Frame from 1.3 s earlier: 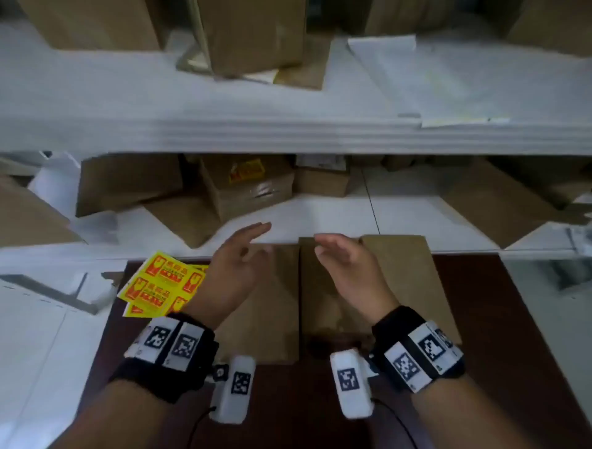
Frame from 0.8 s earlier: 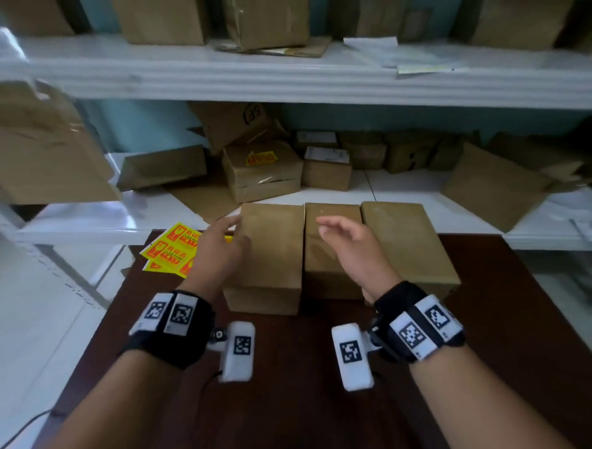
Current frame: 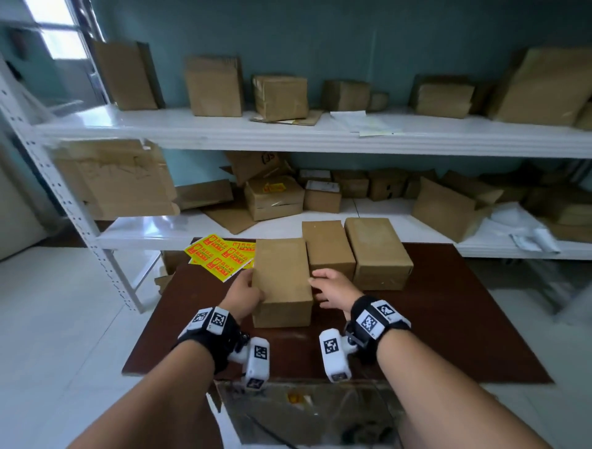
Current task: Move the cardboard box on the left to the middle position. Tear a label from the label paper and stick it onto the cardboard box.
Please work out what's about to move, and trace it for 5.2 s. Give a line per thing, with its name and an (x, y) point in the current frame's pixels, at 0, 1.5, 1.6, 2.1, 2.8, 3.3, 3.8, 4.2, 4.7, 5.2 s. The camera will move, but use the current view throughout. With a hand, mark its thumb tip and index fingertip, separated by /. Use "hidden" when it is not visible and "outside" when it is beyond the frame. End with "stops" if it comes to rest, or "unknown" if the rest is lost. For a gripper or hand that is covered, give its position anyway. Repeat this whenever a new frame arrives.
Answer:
plain brown cardboard box: (282, 280) (307, 267) (305, 265) (293, 272) stops
yellow sheet of fragile labels: (218, 256) (218, 256) (218, 256) (216, 255) (256, 241) (292, 243) (298, 249) (295, 235) (281, 243) (282, 244)
single yellow fragile label: hidden hidden hidden hidden hidden (314, 232) (319, 235) (311, 223) (301, 227) (304, 227)
left hand: (263, 297)/(262, 274) (284, 272)/(286, 261) (278, 269)/(284, 260) (236, 282)/(234, 262) (245, 239)/(251, 225) (310, 257)/(319, 242) (267, 247)/(269, 235) (277, 227)/(266, 202) (315, 233)/(312, 237) (307, 231)/(304, 241)
right hand: (308, 278)/(310, 274) (322, 275)/(331, 270) (321, 274)/(329, 268) (315, 272)/(326, 255) (313, 279)/(322, 259) (325, 246)/(318, 244) (331, 243)/(325, 240) (324, 234)/(321, 230) (313, 237)/(313, 229) (311, 237)/(309, 231)

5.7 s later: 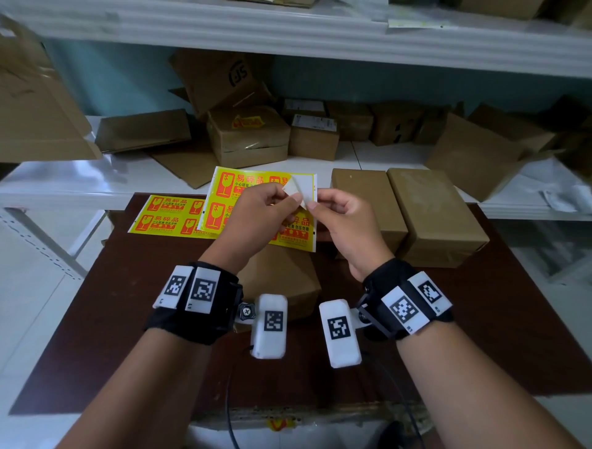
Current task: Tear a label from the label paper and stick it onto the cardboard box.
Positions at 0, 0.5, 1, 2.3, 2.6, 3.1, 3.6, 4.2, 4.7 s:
yellow sheet of fragile labels: (261, 206) (262, 208) (265, 208) (272, 209) (279, 207) (287, 206) (295, 203) (298, 206) (295, 214)
single yellow fragile label: (293, 188) (292, 190) (292, 190) (282, 194) (277, 192) (271, 188) (272, 186) (273, 187) (287, 189)
left hand: (298, 193)/(295, 207) (295, 196)/(295, 213) (291, 196)/(293, 212) (273, 192)/(275, 205) (265, 189)/(273, 197) (255, 184)/(266, 185) (251, 185)/(256, 187) (249, 184)/(257, 186) (278, 188)/(289, 189)
right hand: (310, 202)/(306, 193) (309, 205)/(305, 194) (315, 204)/(311, 194) (324, 205)/(321, 194) (331, 203)/(327, 194) (338, 203)/(334, 196) (347, 203)/(344, 196) (351, 204)/(347, 195) (337, 189)/(335, 177)

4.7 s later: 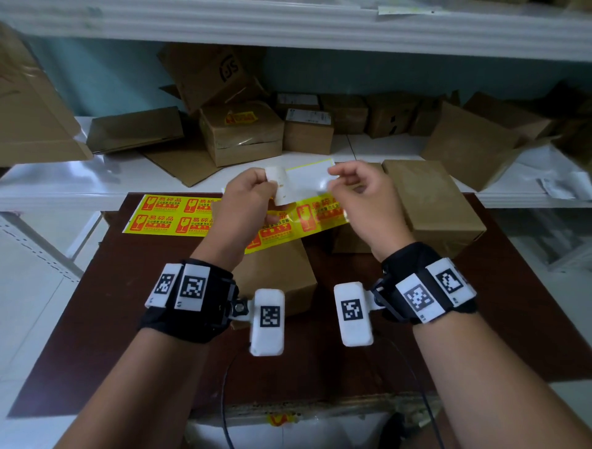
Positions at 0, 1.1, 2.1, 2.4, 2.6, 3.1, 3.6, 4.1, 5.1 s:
yellow sheet of fragile labels: (289, 208) (293, 218) (287, 232) (281, 247) (275, 255) (272, 257) (278, 254) (260, 223) (186, 212)
single yellow fragile label: (279, 183) (322, 196) (324, 204) (315, 211) (308, 213) (306, 214) (314, 203) (330, 189) (297, 201)
left hand: (271, 182)/(282, 184) (262, 198)/(264, 193) (260, 201)/(265, 201) (267, 204)/(271, 202) (281, 206)/(283, 211) (281, 207)/(283, 214) (278, 208)/(281, 214) (257, 205)/(257, 200) (211, 226)/(164, 203)
right hand: (330, 181)/(328, 170) (322, 196)/(327, 186) (335, 197)/(327, 202) (312, 198)/(320, 203) (302, 203)/(308, 201) (303, 204)/(304, 210) (309, 198)/(308, 194) (329, 190)/(328, 179) (305, 208)/(296, 189)

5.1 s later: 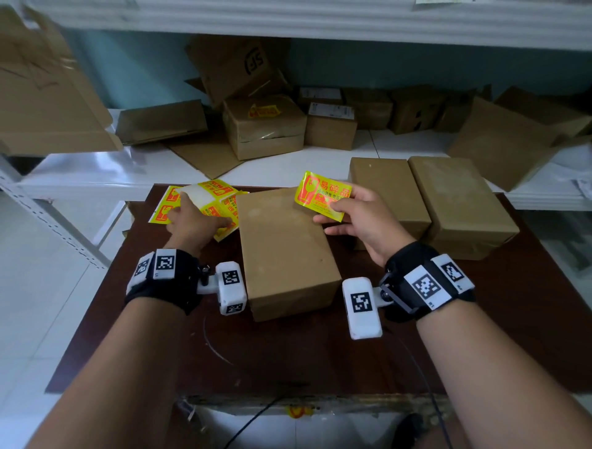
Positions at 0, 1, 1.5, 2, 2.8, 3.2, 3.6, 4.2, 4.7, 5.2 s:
single yellow fragile label: (323, 195) (321, 206) (326, 199) (324, 199) (317, 215) (322, 220) (324, 211) (321, 224) (318, 226) (315, 228)
left hand: (234, 219)/(189, 195) (302, 198)/(301, 194) (302, 197)/(299, 200) (300, 196)/(298, 196) (300, 208)/(298, 209) (300, 214)/(303, 211) (302, 202)/(301, 209) (299, 219)/(295, 219) (297, 220)/(292, 223) (296, 220)/(289, 222)
right hand: (330, 203)/(322, 184) (331, 211)/(317, 192) (340, 201)/(329, 182) (340, 199)/(335, 187) (332, 220)/(330, 211) (337, 227)/(332, 217) (342, 212)/(343, 201) (342, 221)/(342, 215) (334, 234)/(333, 213) (332, 237)/(329, 216)

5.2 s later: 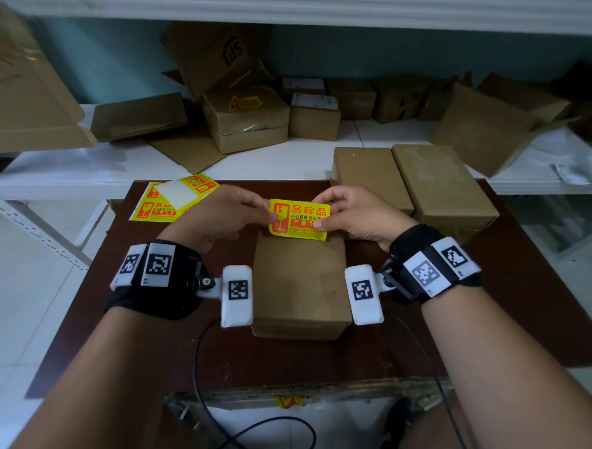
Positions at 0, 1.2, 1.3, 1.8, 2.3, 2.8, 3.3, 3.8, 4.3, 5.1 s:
plain brown cardboard box: (301, 268) (301, 268) (301, 268) (301, 268) (301, 268) (301, 268) (301, 268) (302, 263) (293, 201) (292, 194)
single yellow fragile label: (299, 219) (299, 223) (299, 223) (298, 225) (298, 224) (298, 226) (298, 226) (303, 223) (288, 174) (291, 168)
left hand: (278, 211)/(272, 214) (278, 219)/(272, 220) (279, 220)/(273, 219) (278, 224)/(272, 221) (278, 221)/(273, 222) (273, 224)/(267, 217) (276, 222)/(257, 230) (278, 209)/(270, 232) (275, 176)/(278, 179) (261, 172)/(265, 156)
right hand: (316, 227)/(312, 206) (315, 228)/(313, 209) (316, 229)/(313, 209) (314, 229)/(311, 209) (314, 232)/(312, 210) (314, 235)/(312, 208) (313, 233)/(321, 189) (330, 191)/(344, 211) (320, 176)/(329, 147) (288, 178)/(315, 159)

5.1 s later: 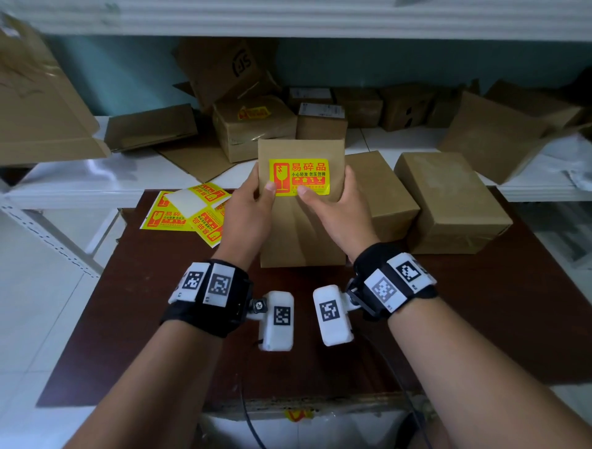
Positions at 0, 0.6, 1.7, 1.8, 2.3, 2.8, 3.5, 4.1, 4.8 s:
plain brown cardboard box: (302, 204) (298, 206) (307, 206) (313, 205) (314, 208) (290, 213) (291, 214) (297, 213) (300, 209)
single yellow fragile label: (300, 177) (295, 179) (306, 180) (313, 180) (315, 184) (288, 189) (288, 191) (294, 189) (297, 184)
left hand: (270, 182)/(274, 165) (260, 183)/(268, 167) (272, 183)/(269, 161) (277, 186)/(273, 163) (278, 188)/(272, 165) (298, 177)/(265, 171) (251, 164)/(256, 196) (266, 176)/(253, 201) (293, 186)/(275, 178)
right hand: (297, 187)/(324, 168) (327, 182)/(327, 169) (345, 155)/(340, 187) (327, 155)/(338, 184) (336, 159)/(345, 180) (319, 165)/(321, 176) (320, 168)/(322, 191) (326, 168)/(324, 177) (303, 187)/(322, 179)

